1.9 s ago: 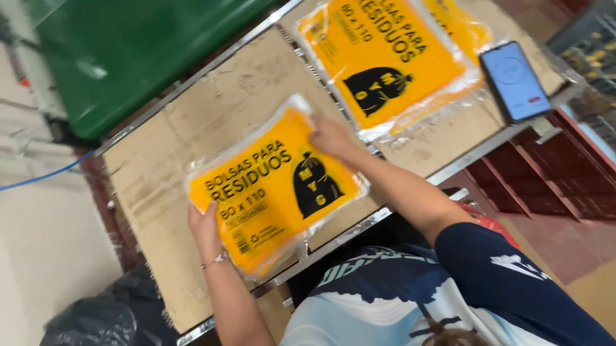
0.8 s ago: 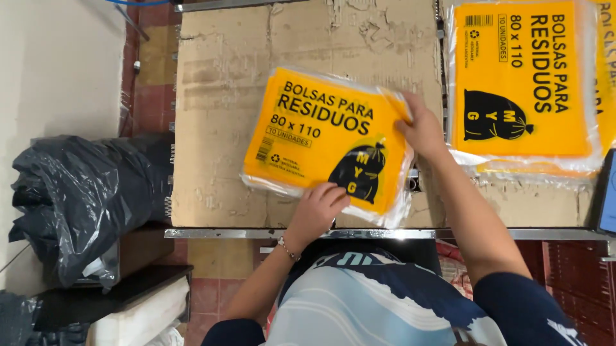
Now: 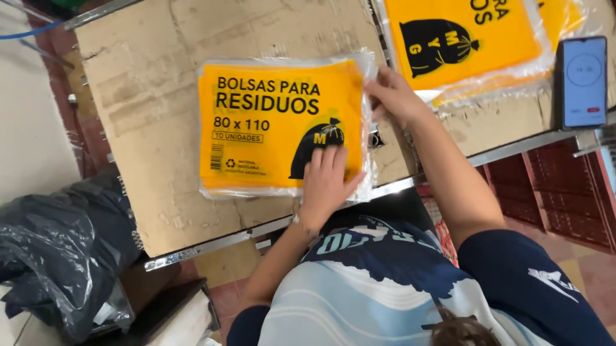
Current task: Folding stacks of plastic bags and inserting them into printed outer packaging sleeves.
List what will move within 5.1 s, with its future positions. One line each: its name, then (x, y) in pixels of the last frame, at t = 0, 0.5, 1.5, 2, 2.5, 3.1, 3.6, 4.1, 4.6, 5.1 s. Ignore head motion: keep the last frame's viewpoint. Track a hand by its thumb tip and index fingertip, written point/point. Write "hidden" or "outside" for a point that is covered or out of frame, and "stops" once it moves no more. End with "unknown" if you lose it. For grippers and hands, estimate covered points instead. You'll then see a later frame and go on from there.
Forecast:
left hand: (366, 173)/(344, 151) (353, 117)/(346, 111) (328, 112)/(331, 114) (328, 109)/(332, 116) (332, 113)/(325, 108) (355, 110)/(341, 100) (327, 116)/(330, 116) (324, 112)/(327, 121) (323, 117)/(329, 119) (342, 133)/(328, 91)
right hand: (362, 81)/(362, 80) (359, 109)/(360, 99) (358, 111)/(356, 110) (360, 102)/(357, 110) (361, 106)/(356, 110) (353, 109)/(356, 110) (353, 106)/(356, 109) (360, 102)/(359, 109) (361, 102)/(360, 109) (344, 100)/(381, 67)

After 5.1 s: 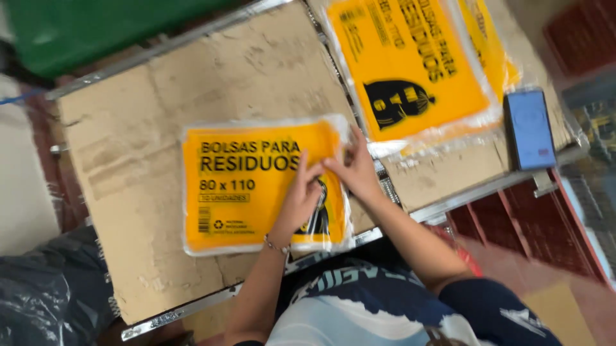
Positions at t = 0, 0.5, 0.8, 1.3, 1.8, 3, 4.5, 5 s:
stack of yellow printed packaging sleeves: (265, 186) (263, 193) (254, 176) (252, 181) (252, 176) (231, 215) (216, 224) (216, 223)
left hand: (319, 188)/(303, 151) (206, 209)/(178, 204) (199, 206)/(174, 215) (170, 179)/(155, 173) (18, 288)/(73, 258) (188, 172)/(181, 164) (208, 175)/(196, 157) (209, 177)/(197, 158)
right hand: (318, 161)/(350, 126) (312, 159)/(309, 121) (294, 125)/(294, 87) (296, 124)/(304, 89) (293, 125)/(302, 90) (232, 152)/(200, 111) (266, 158)/(253, 148) (268, 161)/(257, 152)

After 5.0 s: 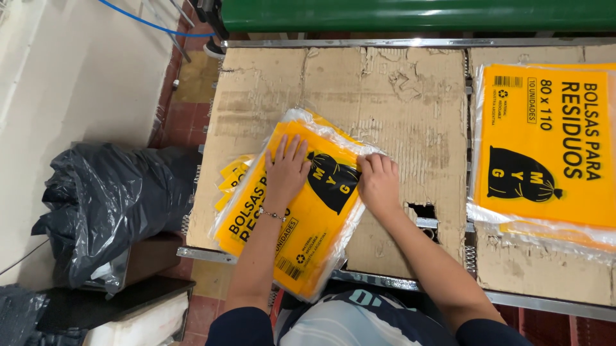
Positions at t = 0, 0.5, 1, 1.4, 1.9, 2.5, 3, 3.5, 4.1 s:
stack of yellow printed packaging sleeves: (294, 202) (295, 205) (292, 202) (292, 202) (292, 199) (283, 184) (277, 183) (348, 163) (360, 183)
left hand: (309, 161)/(306, 141) (308, 163)/(306, 144) (308, 162)/(305, 142) (312, 163)/(308, 143) (334, 263)/(323, 241) (311, 241)/(308, 232) (335, 212)/(347, 204) (300, 191)/(292, 179) (273, 224)/(244, 207)
right hand: (364, 173)/(359, 161) (308, 148)/(305, 132) (349, 162)/(351, 146) (357, 167)/(366, 152) (352, 162)/(359, 156) (337, 152)/(349, 131) (327, 146)/(327, 147) (403, 193)/(402, 186) (437, 203)/(462, 186)

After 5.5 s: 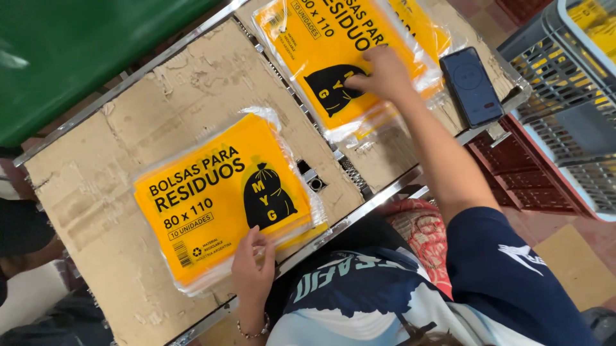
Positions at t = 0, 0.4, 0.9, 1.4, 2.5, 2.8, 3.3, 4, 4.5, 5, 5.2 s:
stack of yellow printed packaging sleeves: (337, 53) (337, 53) (330, 56) (327, 83) (229, 206) (161, 201) (220, 219) (221, 218) (204, 269) (224, 222) (224, 213)
left hand: (270, 246)/(259, 228) (290, 246)/(282, 227) (293, 247)/(288, 231) (299, 247)/(301, 231) (170, 244)/(158, 243) (117, 260)/(108, 266) (173, 270)/(173, 265) (206, 280)/(205, 277) (150, 326)/(142, 318) (146, 237)/(147, 253) (150, 225)/(149, 238)
right hand: (346, 80)/(361, 58) (398, 67)/(428, 44) (386, 74)/(407, 64) (350, 49)/(363, 34) (256, 128)/(250, 116) (246, 111)/(242, 111) (314, 200)/(311, 199) (318, 197)/(306, 198) (321, 184)/(323, 185) (258, 138)/(251, 131) (262, 131)/(252, 122)

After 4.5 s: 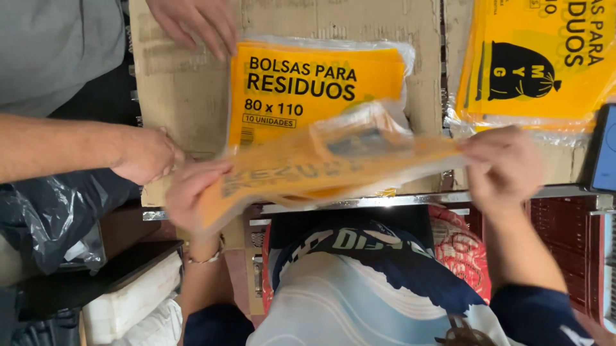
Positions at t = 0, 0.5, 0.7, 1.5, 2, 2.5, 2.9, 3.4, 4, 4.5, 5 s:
stack of yellow printed packaging sleeves: (327, 163) (309, 130) (308, 122) (303, 107) (306, 108) (307, 120) (308, 114) (309, 110) (307, 114) (303, 114) (301, 122)
left hand: (227, 184)/(221, 172) (232, 99)/(222, 115) (233, 89)/(225, 102) (299, 187)/(297, 167) (295, 176)/(297, 178) (299, 176)/(299, 178) (299, 176)/(299, 177) (306, 178)/(303, 176) (341, 184)/(335, 182) (376, 150)/(361, 128) (340, 132)/(342, 132)
right hand: (470, 150)/(466, 152) (390, 67)/(391, 55) (392, 62)/(392, 46) (383, 160)/(385, 142) (382, 168)/(382, 165) (378, 169)/(386, 173) (378, 167)/(386, 173) (380, 160)/(387, 161) (377, 119)/(385, 100) (362, 132)/(363, 127) (358, 133)/(362, 120)

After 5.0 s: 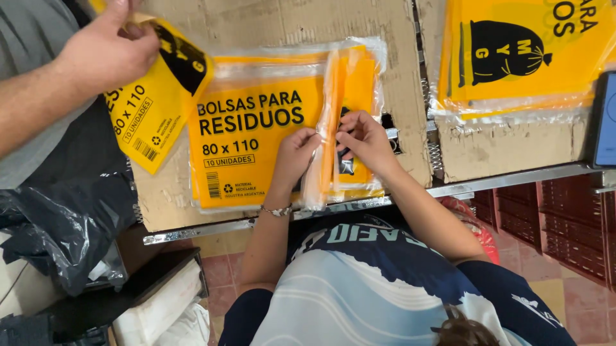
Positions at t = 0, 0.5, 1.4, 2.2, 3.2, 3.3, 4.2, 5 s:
stack of yellow printed packaging sleeves: (279, 133) (277, 134) (284, 119) (290, 117) (290, 120) (289, 119) (291, 124) (291, 124)
loose pile of yellow printed packaging sleeves: (522, 53) (522, 53) (522, 53) (522, 53) (522, 53) (522, 53) (554, 9) (534, 20)
left hand: (320, 137)/(323, 138) (318, 138)/(322, 137) (343, 180)/(342, 164) (358, 196)/(345, 173) (358, 197)/(344, 179) (358, 195)/(344, 177) (358, 193)/(344, 177) (359, 175)/(352, 151)
right hand: (338, 137)/(341, 123) (338, 136)/(340, 125) (355, 121)/(359, 111) (370, 138)/(378, 112) (366, 121)/(372, 85) (363, 144)/(369, 110) (443, 78)/(470, 50) (420, 93)/(427, 75)

